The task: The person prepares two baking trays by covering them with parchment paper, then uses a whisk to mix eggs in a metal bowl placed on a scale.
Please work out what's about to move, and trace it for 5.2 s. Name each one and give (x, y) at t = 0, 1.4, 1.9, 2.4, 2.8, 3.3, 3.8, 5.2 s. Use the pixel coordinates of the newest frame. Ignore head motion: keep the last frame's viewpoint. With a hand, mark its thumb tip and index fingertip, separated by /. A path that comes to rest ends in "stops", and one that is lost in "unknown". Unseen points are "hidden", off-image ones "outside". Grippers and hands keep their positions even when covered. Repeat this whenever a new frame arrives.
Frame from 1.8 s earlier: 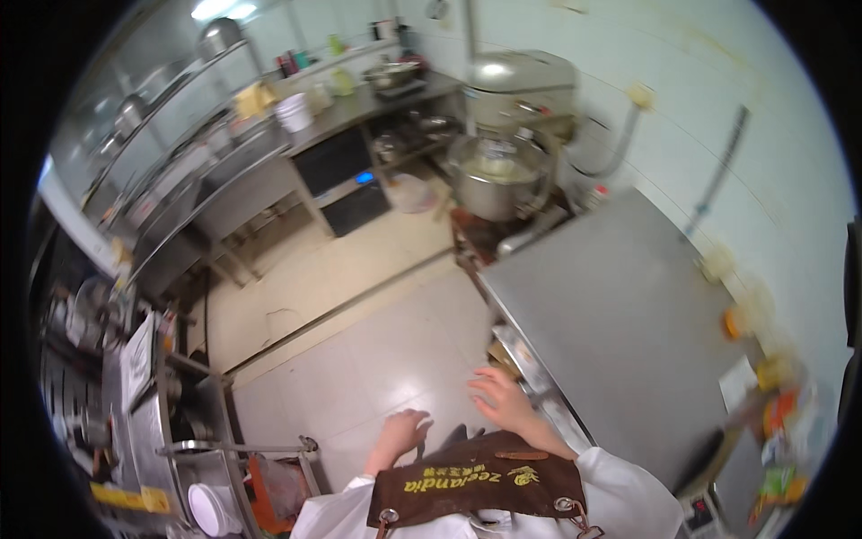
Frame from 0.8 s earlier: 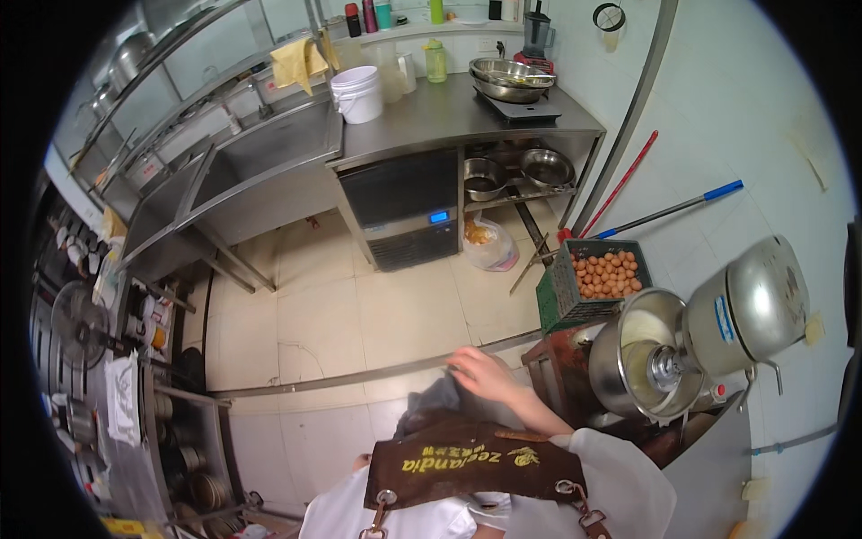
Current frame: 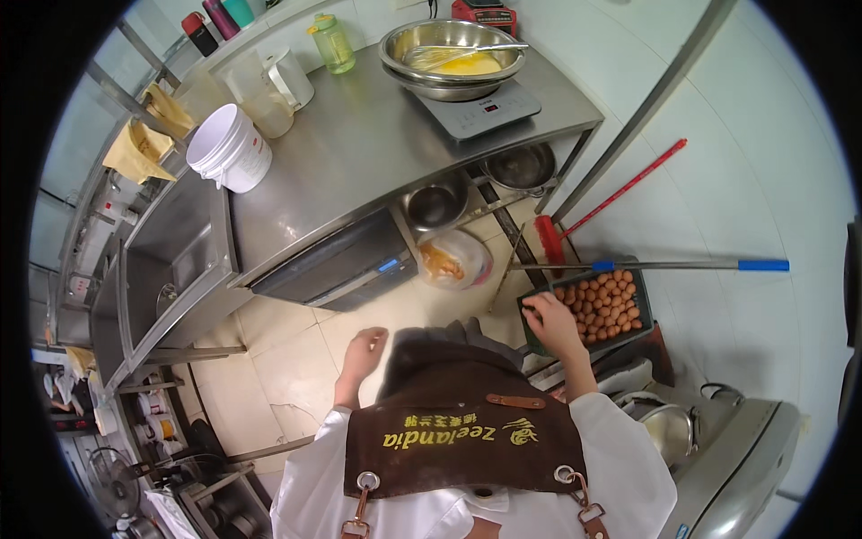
metal whisk: (465, 51) (465, 51) (459, 61) (461, 39) (473, 22) (471, 32) (480, 22) outside
left hand: (383, 336)/(383, 331) (373, 199)/(377, 201) (396, 97)/(398, 101) (396, 80)/(385, 87) (398, 82)/(383, 85) (397, 84)/(381, 89) (401, 80)/(382, 85) (398, 77)/(377, 78)
right hand: (529, 313)/(528, 305) (490, 120)/(491, 114) (515, 55)/(517, 49) outside/(509, 10) outside/(517, 9) (527, 2)/(529, 18) outside/(535, 17) outside

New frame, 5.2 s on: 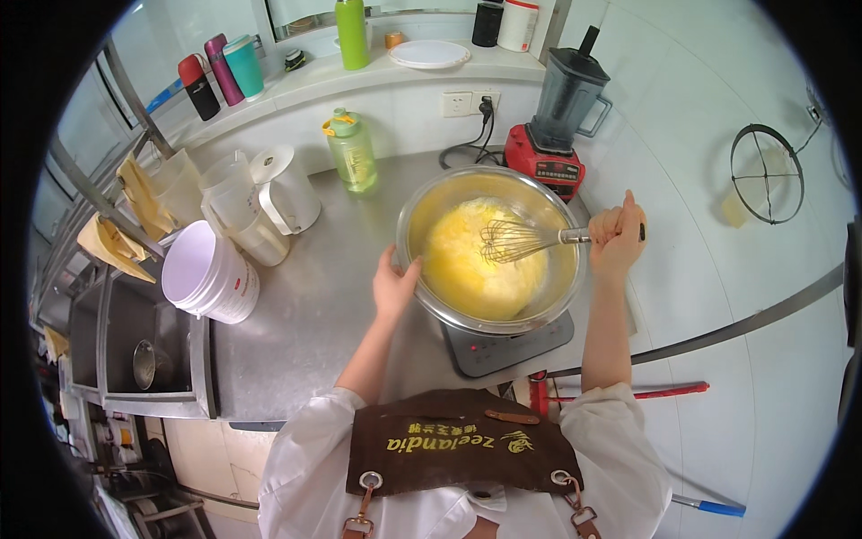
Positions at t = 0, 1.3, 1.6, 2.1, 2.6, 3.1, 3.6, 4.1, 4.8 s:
metal whisk: (545, 239) (549, 249) (515, 264) stops
gray induction cooktop: (505, 326) (505, 326) (505, 326) (500, 327) (485, 332) stops
left hand: (416, 262)/(392, 246) (394, 262)/(377, 250) (408, 317)/(416, 323) (440, 332)/(448, 334) (424, 327)/(428, 328) (390, 286)/(395, 278) (408, 286)/(409, 271) (424, 302)/(418, 285) (408, 251)/(395, 243)
right hand: (632, 199)/(624, 228) (634, 220)/(618, 230) (628, 278)/(592, 262) (576, 294)/(563, 302) (559, 319)/(545, 316) (557, 319)/(545, 313) (569, 291)/(560, 284) (578, 289)/(570, 281) (573, 279)/(581, 258)

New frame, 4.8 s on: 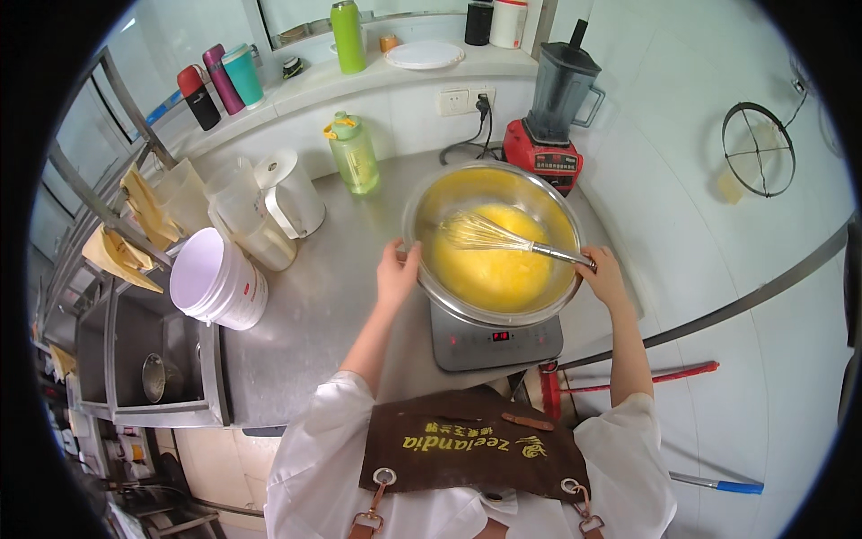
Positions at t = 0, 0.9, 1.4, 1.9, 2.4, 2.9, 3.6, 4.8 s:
metal whisk: (517, 244) (517, 225) (543, 226) (509, 223) (535, 230) (528, 208) (504, 198) (533, 234)
right hand: (577, 265)/(583, 244) (606, 209)/(600, 234) (621, 201)/(617, 227) (594, 204)/(591, 231) (613, 202)/(612, 230) (606, 199)/(603, 223) (581, 188)/(576, 208) (613, 200)/(611, 227)

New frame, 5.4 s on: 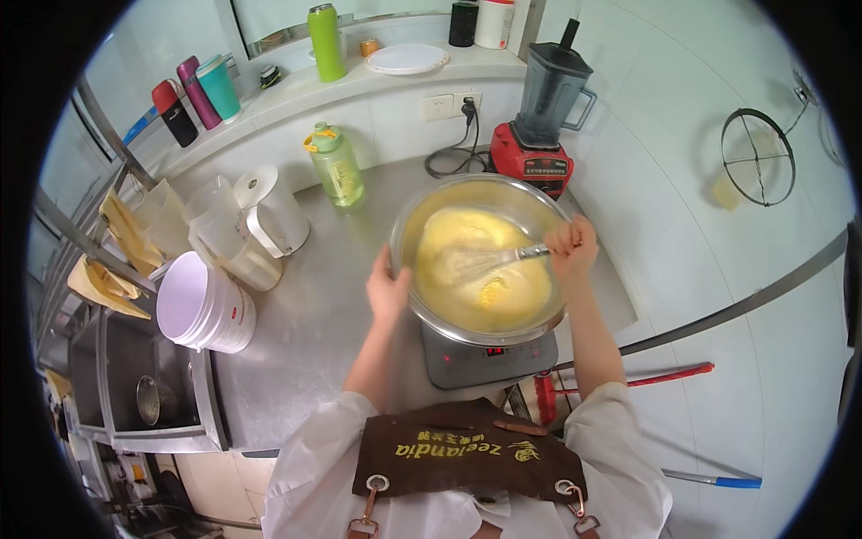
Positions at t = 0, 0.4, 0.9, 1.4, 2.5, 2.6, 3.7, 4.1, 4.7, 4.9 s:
metal whisk: (502, 257) (506, 253) (541, 258) (536, 245) (497, 262) (502, 264) (519, 256) (562, 252) (535, 269) (523, 263)
right hand: (591, 212)/(588, 240) (588, 212)/(587, 238) (610, 212)/(609, 238) (609, 218)/(606, 244) (572, 226)/(571, 248) (581, 230)/(580, 253) (607, 228)/(601, 256) (654, 229)/(645, 259) (608, 246)/(602, 273) (602, 253)/(595, 279)

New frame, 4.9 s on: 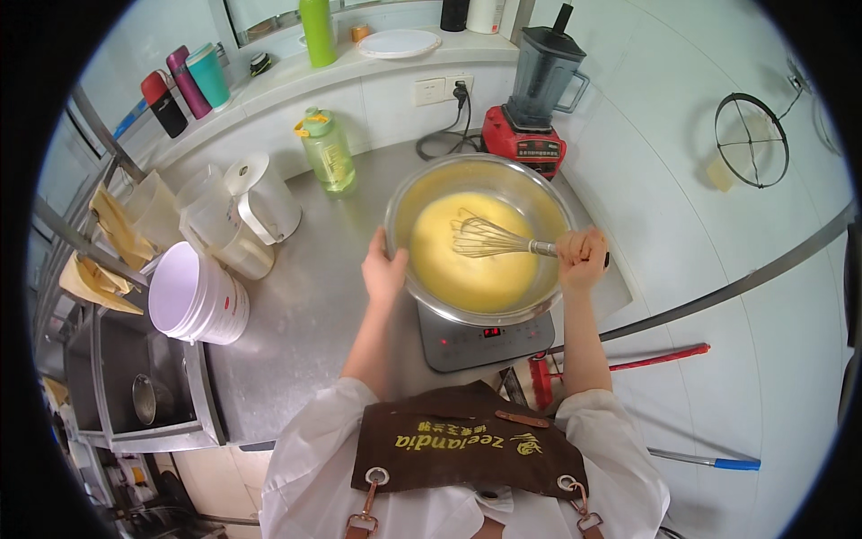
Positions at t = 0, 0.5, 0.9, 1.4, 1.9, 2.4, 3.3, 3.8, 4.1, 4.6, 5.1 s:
metal whisk: (517, 243) (517, 258) (517, 221) (488, 228) (504, 242) (525, 257) (517, 250) (536, 250) (504, 248) (507, 212) (486, 229)
right hand: (596, 231)/(590, 257) (605, 220)/(601, 248) (598, 205)/(588, 220) (568, 200)/(564, 222) (598, 210)/(592, 236) (603, 213)/(602, 240) (597, 201)/(592, 222) (611, 198)/(606, 226) (592, 207)/(585, 231) (576, 192)/(571, 203) (576, 194)/(568, 217)

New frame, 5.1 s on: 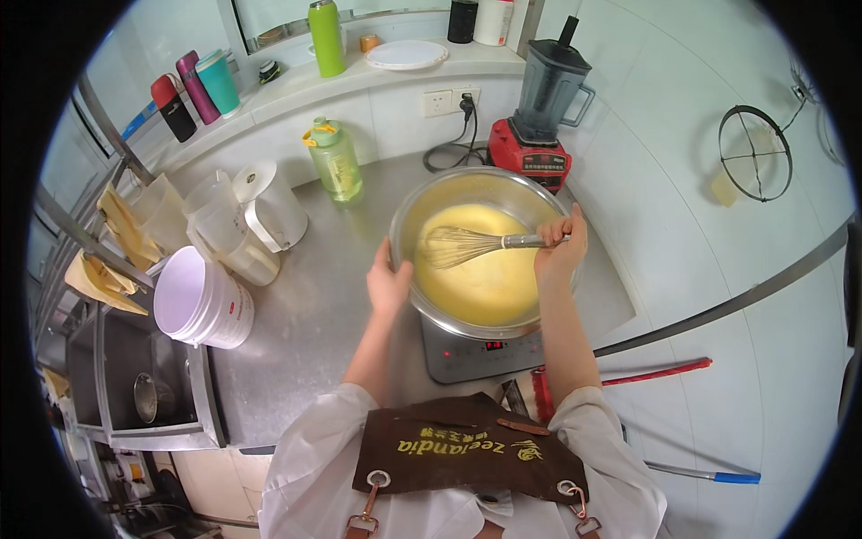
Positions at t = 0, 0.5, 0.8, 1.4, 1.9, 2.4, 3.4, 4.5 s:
metal whisk: (490, 243) (517, 237) (548, 242) (506, 259) (538, 267) (551, 246) (547, 236) (502, 239)
right hand: (581, 209)/(571, 233) (608, 220)/(599, 246) (626, 212)/(618, 239) (601, 221)/(595, 249) (614, 215)/(610, 240) (626, 209)/(621, 235) (632, 211)/(624, 228) (591, 211)/(583, 236)

